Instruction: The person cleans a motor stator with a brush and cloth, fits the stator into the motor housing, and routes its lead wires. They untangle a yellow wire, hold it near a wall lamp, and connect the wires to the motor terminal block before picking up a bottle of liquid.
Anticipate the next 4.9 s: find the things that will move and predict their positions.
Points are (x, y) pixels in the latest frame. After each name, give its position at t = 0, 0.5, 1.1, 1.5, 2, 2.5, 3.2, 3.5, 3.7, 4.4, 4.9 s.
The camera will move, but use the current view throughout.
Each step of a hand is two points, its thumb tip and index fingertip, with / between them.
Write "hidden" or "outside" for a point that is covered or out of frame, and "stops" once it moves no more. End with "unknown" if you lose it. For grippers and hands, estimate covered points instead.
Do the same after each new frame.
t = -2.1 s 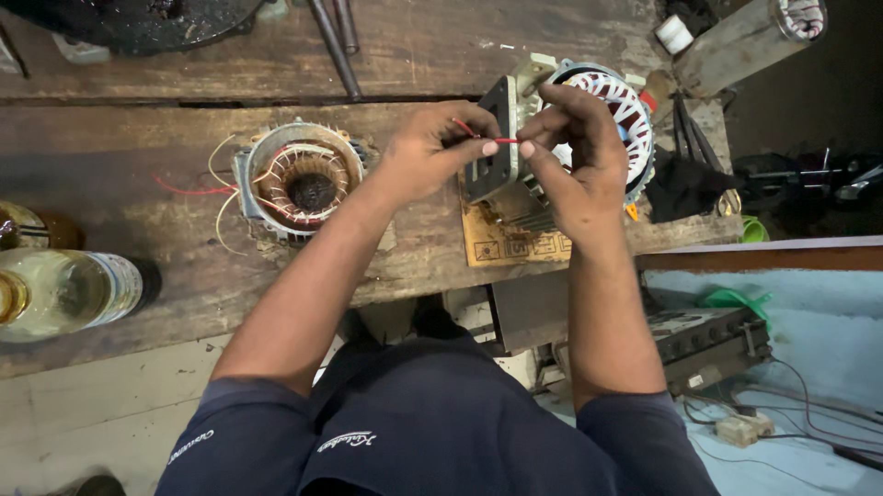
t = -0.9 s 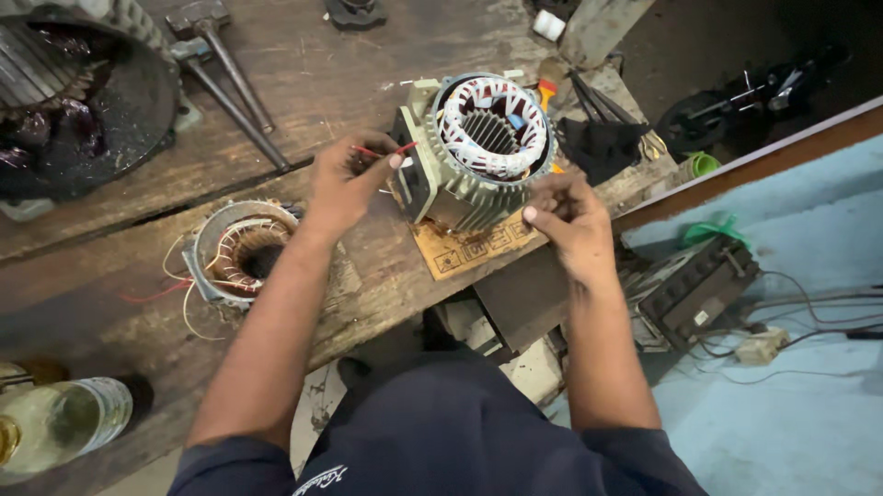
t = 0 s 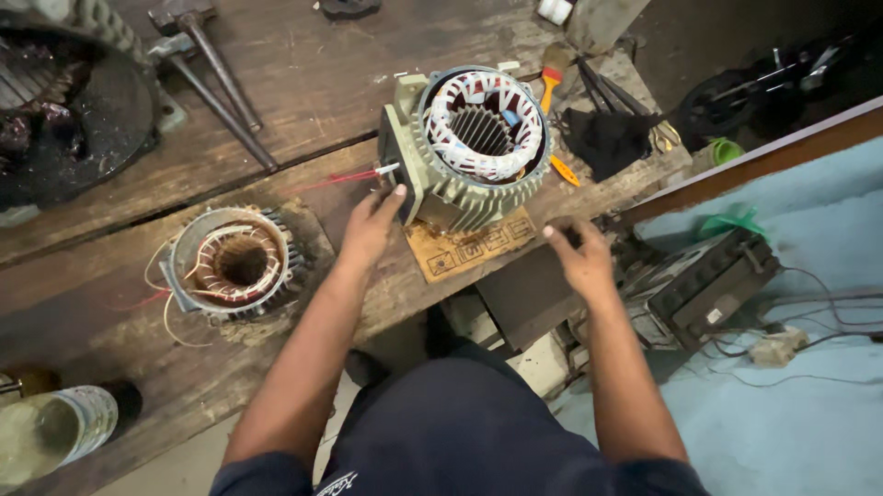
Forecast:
pale green finned motor housing with stator: (466, 149) (466, 149) (466, 149) (471, 147) (521, 120) (561, 107) (591, 111) (588, 119) stops
orange-handled brush with gray bristles: (560, 167) (560, 167) (567, 118) (563, 129) stops
left hand: (397, 189)/(402, 190) (369, 181)/(375, 192) (357, 180)/(368, 183) (362, 160)/(368, 167) (482, 104)/(472, 104) (573, 101)/(553, 109) (639, 123)/(619, 91) (494, 119)/(477, 111) (487, 86)/(486, 79) (537, 124)/(538, 92) unknown
right hand: (549, 230)/(552, 227) (536, 183)/(545, 157) (555, 148)/(561, 135) (520, 173)/(527, 126) (575, 149)/(562, 129) (570, 157)/(604, 117) (595, 169)/(615, 146) (631, 156)/(661, 129) (612, 162)/(646, 137) (665, 298)/(687, 288) outside

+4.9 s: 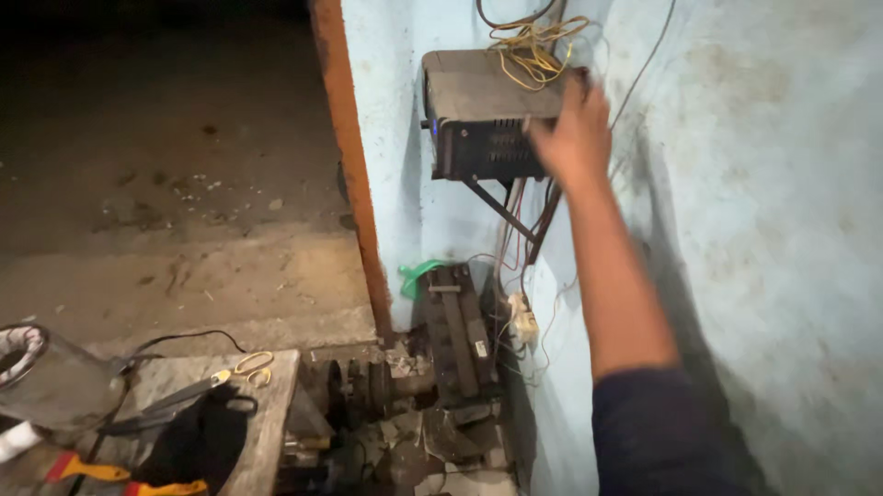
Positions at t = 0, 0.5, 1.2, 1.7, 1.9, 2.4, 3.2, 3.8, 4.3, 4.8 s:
yellow twisted wire: (535, 50) (507, 43) outside outside outside outside outside outside outside outside
right hand: (525, 135)/(562, 90) (546, 41)/(556, 24) outside outside outside (316, 464)/(314, 454) outside outside outside outside

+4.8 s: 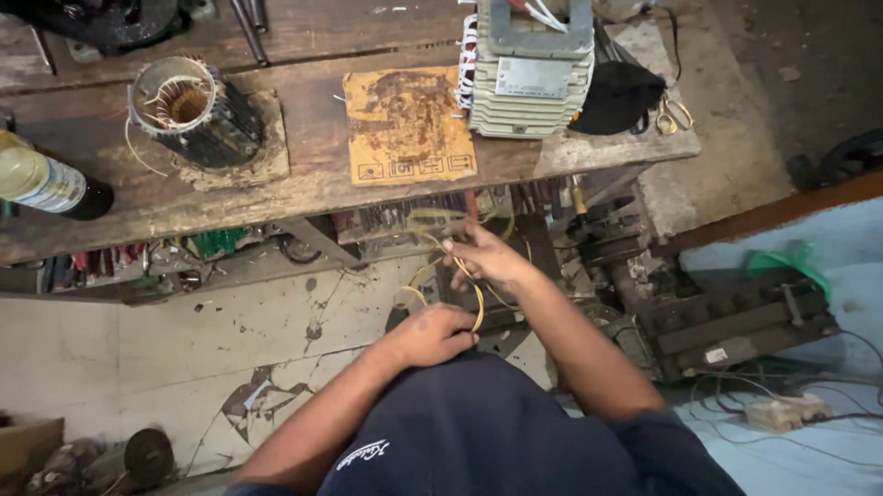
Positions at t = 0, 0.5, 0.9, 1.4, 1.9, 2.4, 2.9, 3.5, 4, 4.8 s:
yellow twisted wire: (462, 276) (470, 286) (470, 273) (453, 242) (447, 267) (495, 248) (468, 306) (402, 344) (398, 355) (379, 319)
left hand: (476, 339)/(467, 336) (443, 274)/(444, 283) (472, 300)/(460, 274) (347, 252)/(356, 269) (345, 274)/(369, 253) (351, 308)/(326, 300) (407, 236)/(430, 246) (226, 315)/(227, 328) (139, 351)/(149, 361) (305, 274)/(315, 254)
right hand: (452, 241)/(447, 230) (475, 296)/(465, 271) (470, 281)/(469, 273) (531, 253)/(525, 249) (517, 282)/(506, 270) (590, 246)/(583, 222) (493, 345)/(482, 323) (548, 356)/(538, 341) (610, 349)/(600, 337) (535, 364)/(534, 360)

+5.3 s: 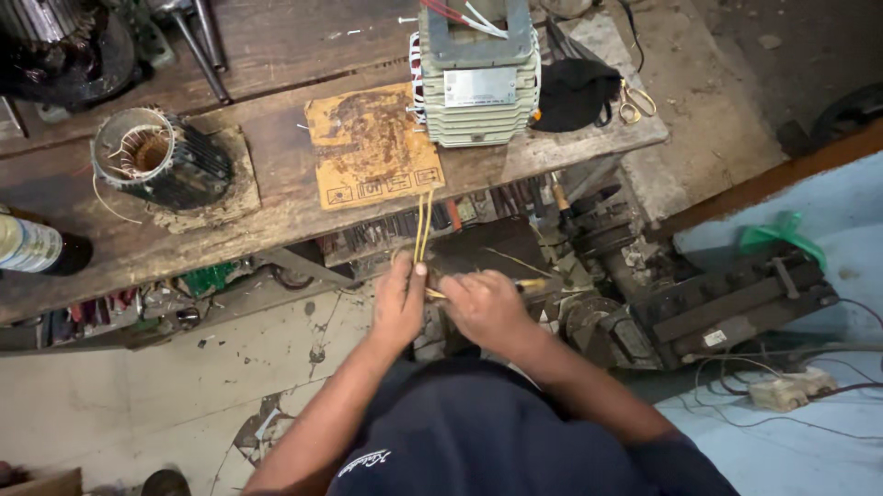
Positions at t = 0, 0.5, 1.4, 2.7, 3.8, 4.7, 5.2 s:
yellow twisted wire: (430, 282) (392, 270) (426, 256) (441, 245) (640, 290) hidden hidden
left hand: (424, 271)/(423, 275) (205, 288)/(216, 300) (377, 269)/(384, 269) (379, 255)/(386, 249) (692, 182)/(688, 211) unknown
right hand: (450, 295)/(452, 289) (551, 243)/(555, 236) (474, 235)/(473, 221) (444, 227)/(470, 214) (876, 186)/outside unknown

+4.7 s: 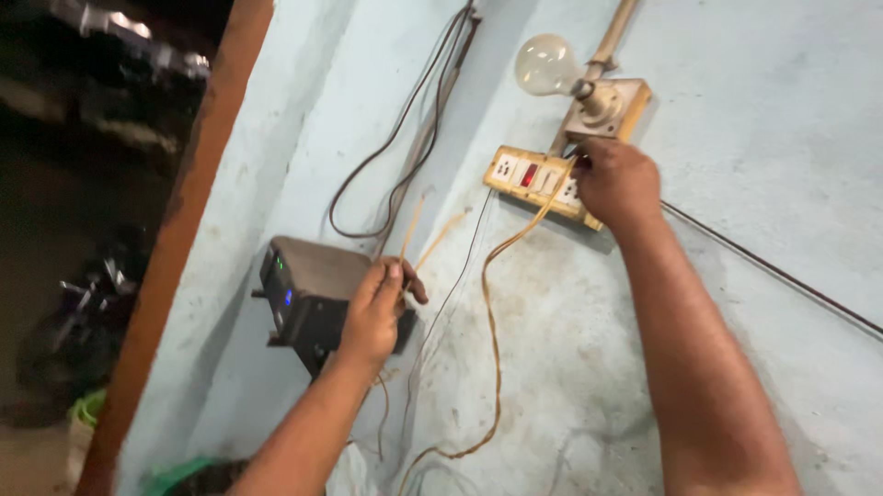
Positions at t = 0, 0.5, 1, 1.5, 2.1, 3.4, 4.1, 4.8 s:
yellow twisted wire: (493, 331) (457, 321) (444, 309) (444, 304) (451, 269) outside hidden hidden
left hand: (394, 269)/(408, 276) (379, 270)/(398, 279) (396, 266)/(415, 274) (370, 262)/(376, 282) (371, 256)/(374, 285) unknown
right hand: (576, 169)/(577, 151) (564, 172)/(570, 169) (483, 230)/(478, 229) (466, 273)/(456, 262) (464, 276)/(458, 271) outside unknown

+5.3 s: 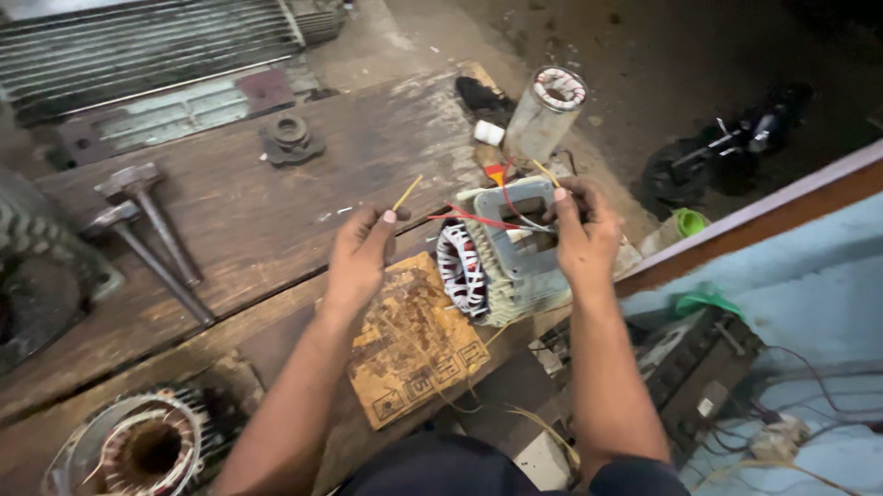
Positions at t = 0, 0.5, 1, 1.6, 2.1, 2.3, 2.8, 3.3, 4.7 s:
yellow twisted wire: (476, 393) (494, 378) (494, 379) (497, 380) (504, 389) stops
left hand: (389, 216)/(404, 220) (403, 246)/(416, 251) (407, 241)/(420, 245) (398, 241)/(413, 243) (402, 259)/(413, 263) (400, 260)/(413, 263) (402, 259)/(415, 260) (406, 259)/(417, 260) (402, 261)/(411, 267)

